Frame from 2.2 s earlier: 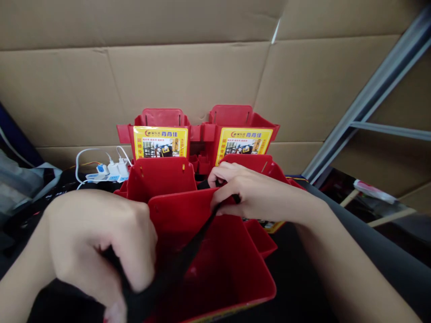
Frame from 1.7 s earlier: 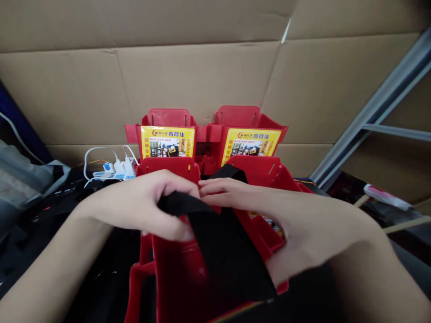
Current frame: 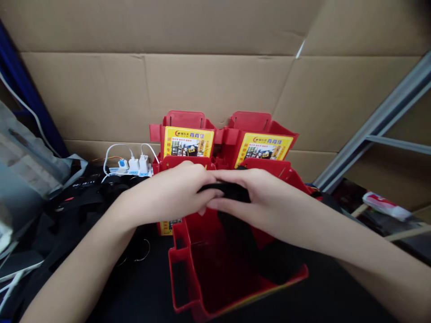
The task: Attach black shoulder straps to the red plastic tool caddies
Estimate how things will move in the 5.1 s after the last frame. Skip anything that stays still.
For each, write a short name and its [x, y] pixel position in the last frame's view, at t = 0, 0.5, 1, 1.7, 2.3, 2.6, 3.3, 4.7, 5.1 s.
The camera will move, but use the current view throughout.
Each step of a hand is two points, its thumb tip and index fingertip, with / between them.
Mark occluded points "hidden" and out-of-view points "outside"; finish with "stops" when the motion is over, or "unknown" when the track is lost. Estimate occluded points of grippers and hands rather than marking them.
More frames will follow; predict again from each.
red plastic tool caddy: [230, 256] [227, 259] [226, 258] [227, 259] [224, 258] [225, 260] [228, 251] [234, 243] [234, 245]
black shoulder strap with metal rings: [236, 211] [253, 218] [257, 217] [277, 213] [273, 212] [273, 212] [235, 237] [219, 240] [217, 227]
left hand: [214, 190]/[211, 204] [188, 203]/[189, 204] [189, 203]/[186, 210] [185, 202]/[180, 207] [186, 203]/[183, 207] [184, 204]/[182, 216] [182, 185]/[188, 194] [153, 164]/[161, 165] [165, 170]/[170, 170]
right hand: [210, 201]/[198, 190] [227, 224]/[242, 244] [227, 225]/[234, 242] [207, 215]/[209, 217] [201, 214]/[203, 229] [201, 213]/[207, 230] [230, 190]/[216, 195] [241, 190]/[215, 189] [240, 193]/[216, 190]

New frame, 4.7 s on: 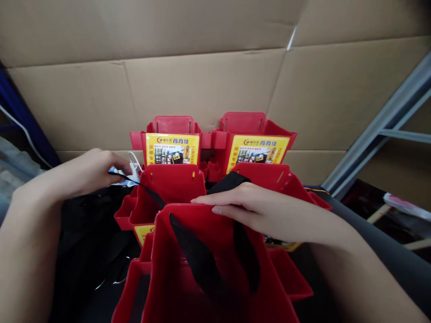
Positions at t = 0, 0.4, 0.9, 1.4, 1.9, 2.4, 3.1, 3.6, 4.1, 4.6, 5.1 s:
red plastic tool caddy: [212, 269] [210, 273] [211, 274] [210, 274] [205, 267] [206, 267] [207, 261] stops
black shoulder strap with metal rings: [202, 260] [201, 244] [202, 220] [202, 219] [178, 187] [137, 187] [192, 143] [211, 177] [213, 189] [221, 148] [210, 164]
left hand: [129, 175]/[140, 175] [143, 180]/[150, 179] [146, 182]/[152, 184] [148, 175]/[152, 176] [165, 166]/[151, 183] [100, 103]/[111, 124] [149, 135]/[128, 169] [214, 183]/[226, 153] [195, 155]/[183, 165] [211, 167]/[205, 161] [194, 166]/[198, 165]
right hand: [218, 204]/[190, 204] [216, 209]/[190, 205] [217, 210]/[190, 206] [216, 211]/[192, 206] [181, 171]/[175, 169] [175, 199]/[165, 185] [231, 126]/[223, 118] [207, 162]/[207, 164] [219, 184]/[211, 181] [241, 137]/[245, 130] [200, 177]/[193, 163]

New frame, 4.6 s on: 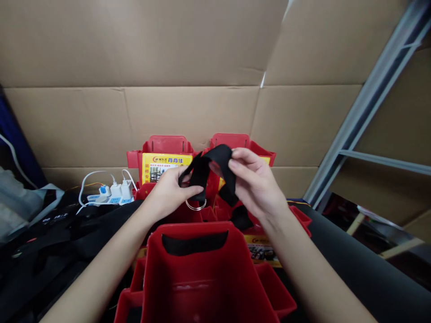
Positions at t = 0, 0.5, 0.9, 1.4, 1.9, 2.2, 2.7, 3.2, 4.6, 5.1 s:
black shoulder strap with metal rings: [212, 170] [203, 184] [216, 185] [202, 189] [200, 184] [197, 184] [194, 185] [195, 189] [207, 180] [205, 181]
left hand: [203, 187]/[198, 180] [188, 186]/[192, 185] [191, 173]/[188, 180] [188, 186]/[194, 188] [194, 179]/[199, 171] [195, 178]/[193, 185] [197, 178]/[198, 182] [198, 181]/[199, 179] [182, 182]/[184, 187] [178, 180]/[193, 171]
right hand: [228, 163]/[231, 157] [194, 196]/[187, 183] [204, 177]/[210, 174] [195, 191]/[196, 192] [204, 181]/[204, 176] [203, 184]/[209, 184] [198, 193]/[202, 191] [197, 198]/[207, 194] [265, 144]/[267, 147] [215, 171]/[216, 174]

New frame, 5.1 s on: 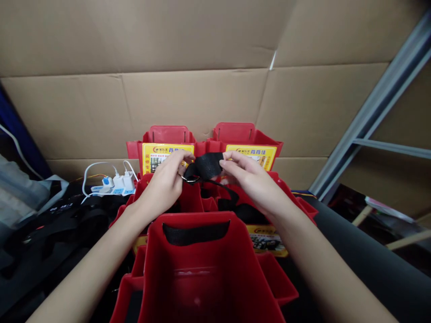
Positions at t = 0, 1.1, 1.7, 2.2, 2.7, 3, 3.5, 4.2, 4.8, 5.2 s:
black shoulder strap with metal rings: [207, 170] [205, 196] [185, 174] [197, 177] [199, 186] [200, 190] [208, 203] [209, 192] [208, 175] [215, 182]
left hand: [179, 170]/[195, 160] [196, 200]/[222, 181] [136, 135]/[134, 122] [169, 139]/[185, 147] [195, 177]/[187, 174] [194, 179]/[184, 174] [206, 200]/[184, 187] [205, 184]/[206, 173] [198, 178]/[197, 172] [196, 185]/[200, 177]
right hand: [218, 160]/[219, 163] [199, 180]/[202, 178] [215, 178]/[208, 182] [221, 174]/[211, 177] [214, 176]/[205, 177] [210, 180]/[201, 183] [206, 186]/[202, 189] [211, 176]/[205, 178] [249, 138]/[250, 145] [259, 134]/[236, 152]

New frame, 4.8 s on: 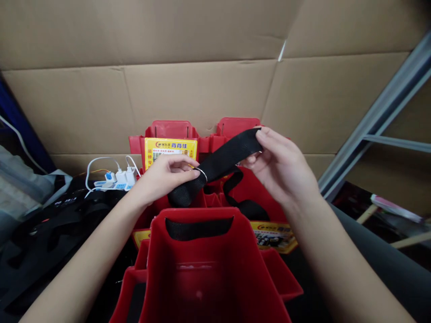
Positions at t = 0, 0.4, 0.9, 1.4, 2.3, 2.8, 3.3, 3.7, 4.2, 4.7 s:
black shoulder strap with metal rings: [212, 170] [219, 178] [212, 205] [204, 177] [203, 180] [208, 182] [214, 181] stops
left hand: [202, 173]/[200, 168] [199, 181]/[204, 172] [206, 181]/[208, 176] [202, 186]/[205, 168] [198, 174]/[188, 164] [200, 179]/[196, 171] [206, 186]/[204, 172] [205, 177]/[203, 171] [205, 176]/[207, 171] [204, 171]/[203, 169]
right hand: [256, 132]/[257, 140] [268, 128]/[243, 147] [213, 186]/[211, 189] [222, 166]/[225, 169] [223, 178]/[219, 179] [205, 183]/[206, 180] [206, 183]/[198, 174] [209, 176]/[214, 177] [209, 173]/[213, 169] [208, 186]/[204, 171]

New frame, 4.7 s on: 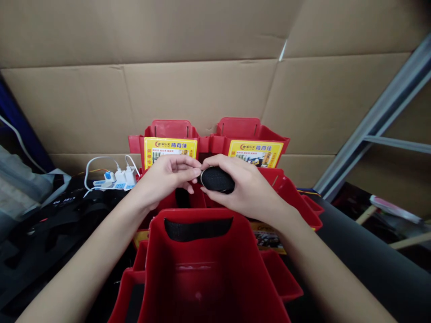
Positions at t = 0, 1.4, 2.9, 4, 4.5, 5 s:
black shoulder strap with metal rings: [217, 180] [210, 188] [204, 163] [201, 226] [206, 254] [198, 246]
left hand: [204, 171]/[203, 169] [201, 189]/[179, 183] [178, 161]/[177, 160] [194, 302]/[212, 314] [196, 231]/[200, 205] [172, 260]/[198, 270]
right hand: [208, 186]/[204, 171] [212, 195]/[206, 185] [234, 161]/[234, 160] [246, 227]/[225, 210] [219, 283]/[202, 274] [233, 303]/[202, 302]

